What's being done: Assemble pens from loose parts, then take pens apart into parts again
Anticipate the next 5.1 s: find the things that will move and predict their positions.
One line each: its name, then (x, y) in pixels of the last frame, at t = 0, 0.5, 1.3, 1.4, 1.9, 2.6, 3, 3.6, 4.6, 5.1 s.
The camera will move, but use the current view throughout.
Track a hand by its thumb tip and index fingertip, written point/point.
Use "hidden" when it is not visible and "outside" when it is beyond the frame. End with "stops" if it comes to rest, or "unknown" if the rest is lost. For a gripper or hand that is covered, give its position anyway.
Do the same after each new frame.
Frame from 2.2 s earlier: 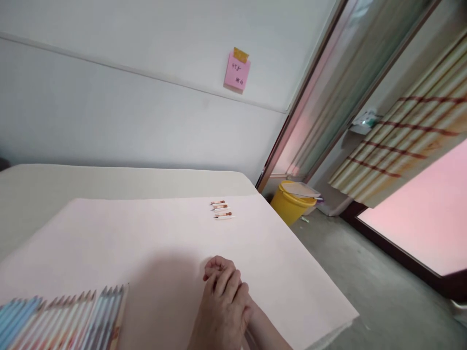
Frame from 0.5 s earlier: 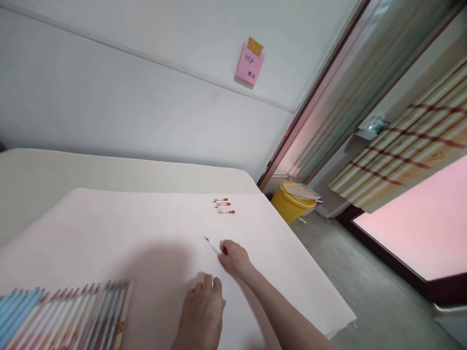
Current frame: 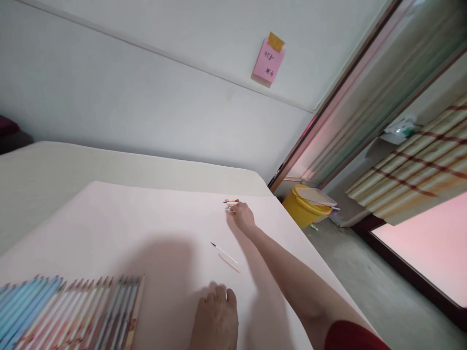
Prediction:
white pen refill with dark tip: (224, 253) (224, 253) (224, 253) (224, 253) (224, 253) (223, 253) (221, 264) (220, 271) hidden hidden
pale peach pen front barrel: (228, 263) (228, 263) (231, 261) (231, 262) (216, 279) (201, 266) (193, 262) (192, 261) (217, 272) (221, 273)
left hand: (226, 311)/(232, 294) (225, 308)/(229, 291) (225, 309)/(228, 300) (231, 301)/(232, 290) (219, 279)/(219, 277) (200, 266)/(202, 263) (194, 263)/(194, 260) (191, 261)/(191, 259) (220, 270)/(221, 273) (230, 270)/(231, 276)
right hand: (234, 212)/(230, 213) (229, 209)/(225, 211) (242, 259)/(238, 260) (240, 263)/(237, 264) (228, 272)/(227, 280) (233, 258)/(230, 257) (235, 269)/(233, 271) (236, 278)/(233, 282) (227, 272)/(232, 282) (238, 266)/(235, 279)

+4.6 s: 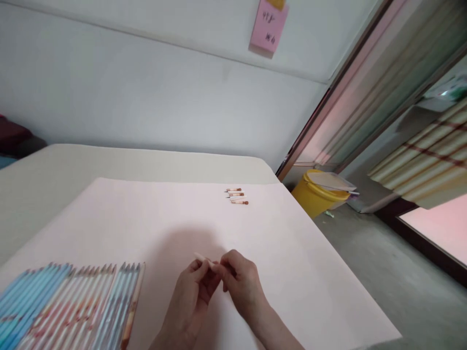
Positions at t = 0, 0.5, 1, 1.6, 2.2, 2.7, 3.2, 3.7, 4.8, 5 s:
pale peach pen front barrel: (206, 261) (209, 261) (209, 263) (204, 263) (195, 259) (191, 257) (194, 259) (196, 260) (197, 273) (195, 260)
peach pen rear barrel with brown end: (240, 202) (240, 202) (240, 202) (240, 202) (239, 201) (245, 223) (244, 247) hidden (246, 249) (246, 249)
left hand: (210, 259)/(211, 262) (218, 259)/(220, 265) (216, 262)/(215, 268) (217, 265)/(213, 268) (199, 257)/(196, 260) (195, 255)/(193, 256) (197, 258)/(195, 260) (199, 260)/(198, 260) (202, 267)/(200, 265) (209, 265)/(206, 267)
right hand: (217, 261)/(222, 270) (228, 255)/(226, 267) (222, 258)/(221, 268) (216, 260)/(214, 271) (242, 205)/(240, 202) (250, 226)/(247, 229) (252, 247)/(250, 251) (240, 242)/(233, 240) (219, 257)/(217, 259) (218, 258)/(216, 259)

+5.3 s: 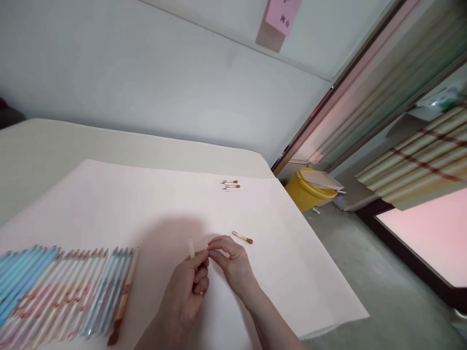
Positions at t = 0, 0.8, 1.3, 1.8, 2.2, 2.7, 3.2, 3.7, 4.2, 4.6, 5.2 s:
pale peach pen front barrel: (192, 250) (184, 245) (188, 244) (189, 244) (179, 243) (172, 241) (175, 240) (180, 239) (186, 235) (186, 235) (180, 236)
peach pen rear barrel with brown end: (243, 237) (218, 249) (217, 252) (217, 252) (214, 254) (203, 268) (198, 271) (200, 266) (203, 267) (202, 267) (197, 266)
left hand: (208, 252)/(206, 255) (202, 249)/(200, 250) (206, 251)/(203, 253) (205, 252)/(202, 252) (180, 234)/(192, 236) (171, 235)/(174, 233) (175, 236)/(181, 234) (186, 238)/(191, 238) (189, 237)/(197, 241) (189, 236)/(193, 234) (185, 235)/(190, 239)
right hand: (213, 248)/(209, 248) (226, 251)/(221, 253) (226, 252)/(219, 254) (222, 252)/(217, 254) (217, 253)/(214, 257) (210, 271)/(208, 276) (206, 271)/(204, 279) (207, 266)/(203, 272) (207, 261)/(206, 271) (206, 262)/(205, 271) (202, 265)/(201, 273)

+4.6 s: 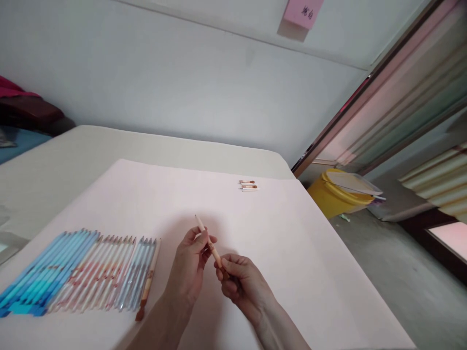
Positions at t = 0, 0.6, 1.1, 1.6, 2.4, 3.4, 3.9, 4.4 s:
pale peach pen front barrel: (203, 229) (198, 230) (201, 229) (197, 230) (199, 232) (208, 230) (199, 231) (186, 232)
left hand: (206, 231)/(209, 229) (202, 229)/(207, 233) (205, 231)/(207, 229) (203, 230)/(205, 229) (209, 232)/(208, 237) (203, 232)/(190, 222) (250, 299)/(257, 299) (208, 262)/(215, 256)

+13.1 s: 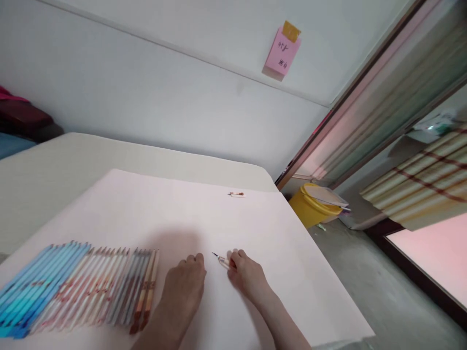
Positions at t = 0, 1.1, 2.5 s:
white pen refill with dark tip: (221, 259) (227, 259) (216, 269)
pale peach pen front barrel: (225, 265) (221, 277) (206, 257)
left hand: (201, 268)/(201, 266) (224, 275)/(224, 276) (206, 252)/(206, 253)
right hand: (234, 266)/(232, 263) (226, 276)/(225, 281) (226, 276)/(225, 285)

